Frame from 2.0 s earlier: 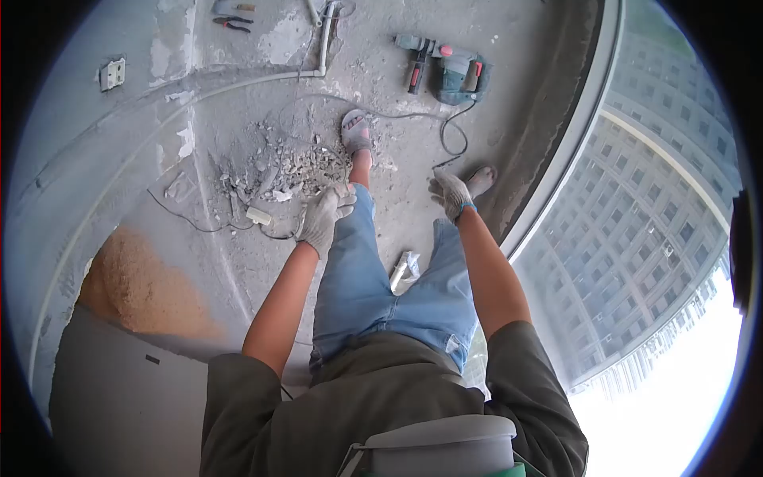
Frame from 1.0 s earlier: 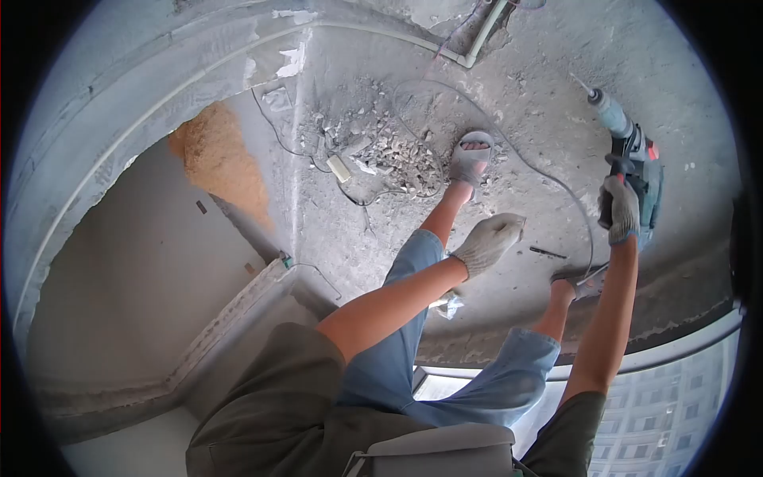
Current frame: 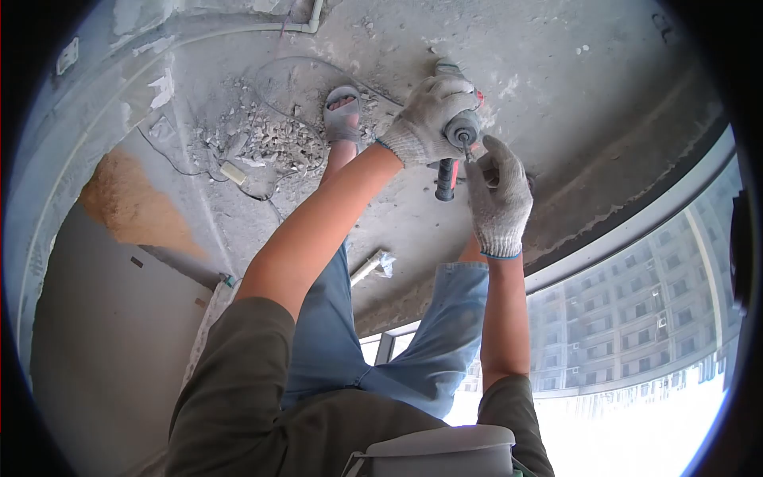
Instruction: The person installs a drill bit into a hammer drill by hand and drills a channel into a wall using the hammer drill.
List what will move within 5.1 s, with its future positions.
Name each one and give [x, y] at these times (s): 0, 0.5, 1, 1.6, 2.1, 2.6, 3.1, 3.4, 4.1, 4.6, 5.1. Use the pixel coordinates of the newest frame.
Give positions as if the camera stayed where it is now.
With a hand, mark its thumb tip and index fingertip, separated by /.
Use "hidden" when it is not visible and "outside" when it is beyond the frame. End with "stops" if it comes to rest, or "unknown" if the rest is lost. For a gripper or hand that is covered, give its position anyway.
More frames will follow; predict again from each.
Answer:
gray and teal hammer drill: [457, 105] [517, 118] [476, 121] [438, 112] [430, 113] [494, 129] [421, 121] [406, 106] [352, 87] [343, 92] [348, 117]
long twist drill bit: [453, 180] [453, 180] [453, 180] [453, 180] [450, 178] [440, 239] [454, 175] [458, 167] [416, 146] [410, 145] [422, 160]
short dark chisel bit: [467, 149] [482, 169] [450, 217] hidden hidden [445, 244] [484, 175] [501, 170] [471, 150] [476, 143] [492, 161]
left hand: [473, 147]/[478, 104] [452, 142]/[452, 100] [409, 141]/[411, 88] [401, 140]/[389, 92] [413, 143]/[408, 92] [429, 148]/[417, 96] [454, 140]/[450, 98] [468, 146]/[469, 101] [453, 140]/[458, 108] [451, 137]/[455, 114] [449, 141]/[450, 114]
right hand: [470, 163]/[480, 144] [489, 208]/[501, 192] [466, 198]/[460, 198] [459, 181]/[460, 184] [459, 177]/[461, 180] [452, 225]/[453, 232] [471, 198]/[485, 190] [473, 186]/[487, 177] [442, 180]/[443, 165] [450, 190]/[448, 169] [460, 200]/[463, 179]

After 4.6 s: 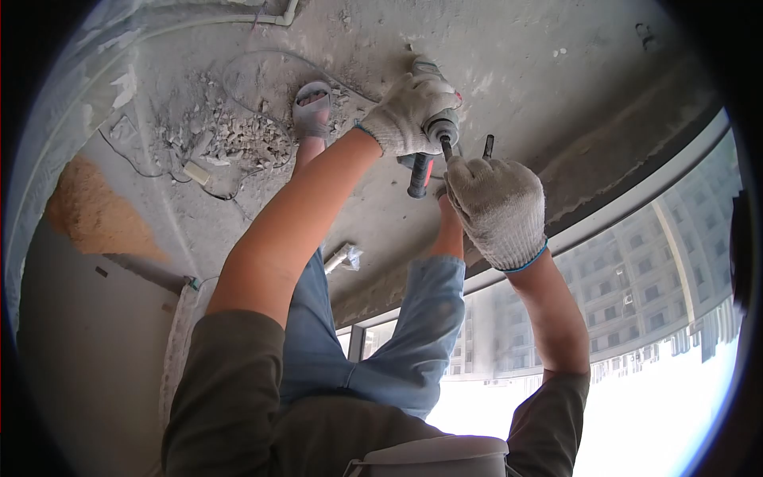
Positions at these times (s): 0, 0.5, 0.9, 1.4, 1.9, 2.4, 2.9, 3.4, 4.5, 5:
gray and teal hammer drill: [439, 107] [438, 112] [439, 114] [439, 113] [399, 106] [361, 119] [179, 296] [174, 376] [204, 367] [188, 351]
long twist drill bit: [449, 155] [470, 174] [455, 173] [451, 167] [338, 164] [231, 151] [131, 337] [195, 411] [224, 402] [201, 392]
short dark chisel bit: [489, 148] [507, 168] [490, 167] [483, 142] [495, 179] [506, 270] [467, 378] hidden [149, 342] [122, 313]
left hand: [447, 133]/[453, 111] [446, 137]/[450, 111] [448, 147]/[456, 111] [447, 138]/[457, 111] [400, 166]/[391, 146] [346, 129]/[344, 142] [179, 299]/[189, 306] [173, 372]/[176, 379] [211, 369]/[206, 374] [191, 356]/[190, 356]
right hand: [460, 191]/[462, 172] [473, 202]/[480, 184] [461, 210]/[459, 186] [457, 172]/[466, 168] [468, 199]/[470, 179] [509, 282]/[512, 271] [476, 393]/[479, 377] [505, 380]/[513, 357] [152, 357]/[148, 340] [119, 313]/[124, 313]

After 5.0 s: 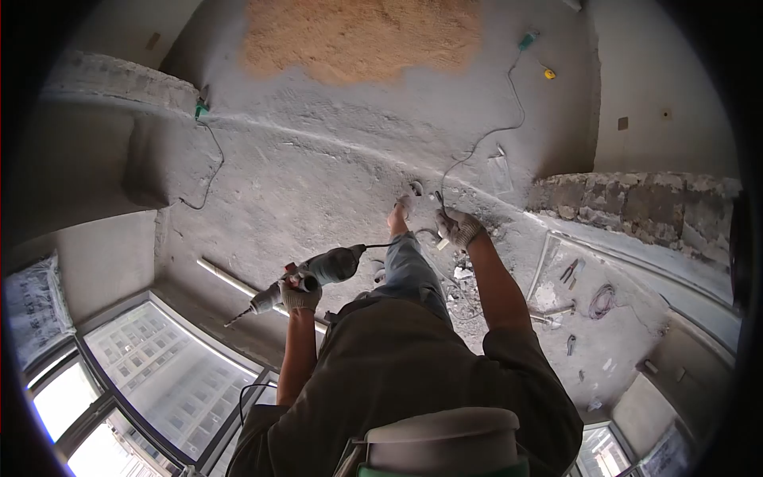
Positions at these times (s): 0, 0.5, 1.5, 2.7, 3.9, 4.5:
gray and teal hammer drill: [312, 274] [342, 176] outside [579, 13] [603, 35] [630, 48]
long twist drill bit: [237, 317] [246, 186] outside outside outside hidden
short dark chisel bit: [441, 204] [435, 186] hidden hidden hidden hidden
left hand: [290, 271]/[289, 269] [316, 179]/[319, 184] outside [580, 3]/[579, 1] [602, 22]/[600, 18] [621, 13]/[617, 14]
right hand: [448, 205]/[440, 208] [431, 195]/[432, 199] outside/[473, 4] [581, 26]/[581, 33] [602, 52]/[604, 58] [633, 83]/[622, 75]

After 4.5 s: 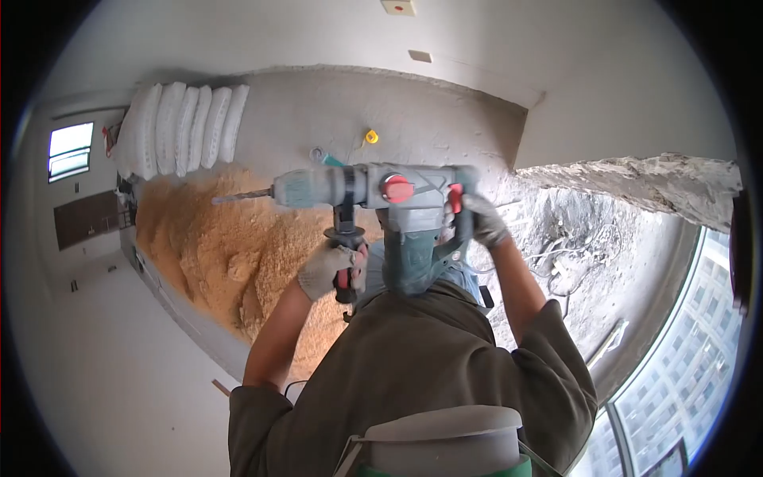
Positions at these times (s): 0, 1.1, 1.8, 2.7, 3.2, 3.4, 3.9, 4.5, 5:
gray and teal hammer drill: [403, 203] [406, 111] [421, 115] [413, 110] [415, 110] [413, 113] [410, 124] [418, 120] [425, 120]
long twist drill bit: [242, 196] [407, 52] [428, 63] stops
left hand: [354, 255]/[360, 257] [410, 101]/[416, 101] [430, 105]/[437, 108] [426, 97]/[432, 101] [425, 97]/[430, 99] [424, 102]/[431, 106] [422, 113]/[429, 117] [429, 107]/[435, 109] [426, 108]/[429, 107]
right hand: [467, 199]/[448, 199] [387, 151]/[403, 141] [398, 152]/[410, 142] [386, 140]/[395, 134] [388, 142]/[401, 134] [385, 144]/[401, 138] [377, 152]/[389, 149] [392, 150]/[395, 143] [402, 146]/[410, 144]

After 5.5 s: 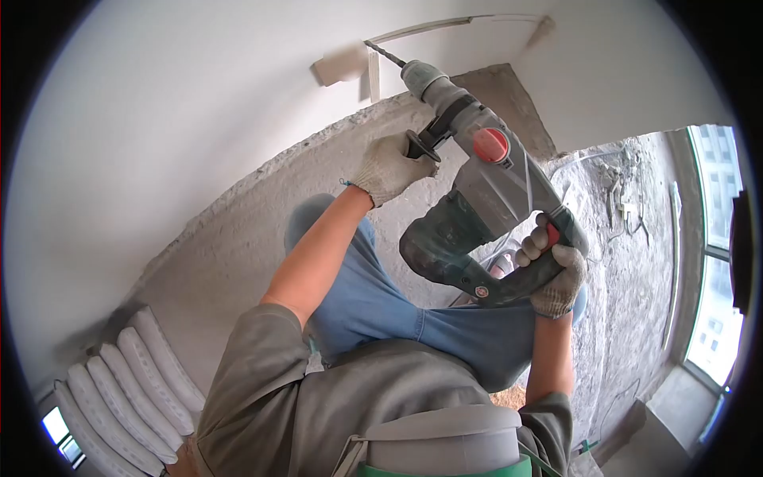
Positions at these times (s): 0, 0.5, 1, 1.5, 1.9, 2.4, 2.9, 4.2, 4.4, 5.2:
gray and teal hammer drill: [495, 167] [494, 168] [493, 169] [486, 158] [492, 166] [489, 165] [486, 165] [498, 166] [493, 165] [502, 132]
left hand: [431, 163]/[420, 159] [426, 165]/[413, 162] [424, 165]/[412, 160] [423, 154]/[412, 154] [434, 164]/[425, 160] [432, 165]/[423, 160] [431, 163]/[420, 159] [445, 168]/[439, 156] [443, 164]/[437, 152] [462, 142]/[454, 135]
right hand: [561, 251]/[542, 216] [559, 246]/[538, 215] [560, 243]/[538, 213] [554, 224]/[532, 199] [560, 242]/[538, 207] [559, 237]/[536, 205] [556, 236]/[536, 203] [560, 255]/[545, 215] [551, 252]/[539, 213] [591, 224]/[570, 175]

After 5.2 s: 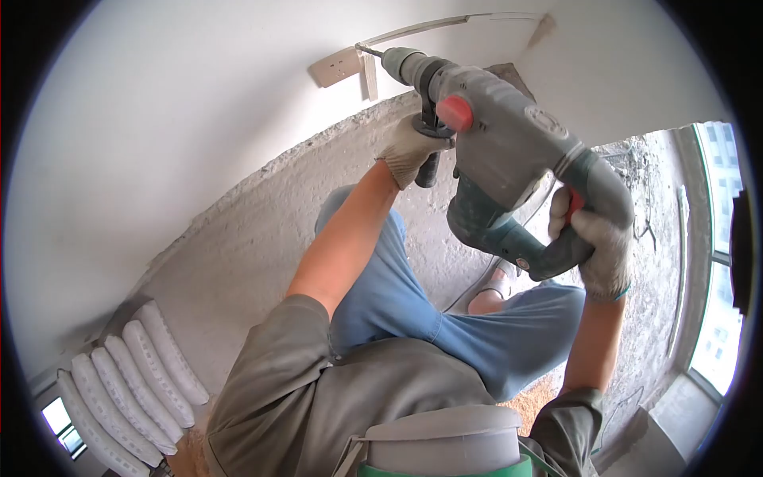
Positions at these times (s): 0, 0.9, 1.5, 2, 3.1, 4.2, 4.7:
gray and teal hammer drill: [495, 129] [459, 171] [437, 178] [423, 185] [421, 183] [422, 174] [433, 195]
long twist drill bit: [371, 51] [379, 47] [399, 45] [377, 52] [368, 55] [369, 55] [372, 61]
left hand: [457, 141]/[450, 134] [417, 125]/[436, 122] [416, 131]/[432, 135] [397, 138]/[417, 140] [387, 131]/[408, 132] [388, 132]/[407, 132] [403, 142]/[423, 141]
right hand: [584, 222]/[563, 171] [477, 292]/[489, 264] [429, 295]/[445, 268] [429, 300]/[434, 275] [423, 294]/[434, 268] [432, 282]/[438, 256] [446, 309]/[458, 279]

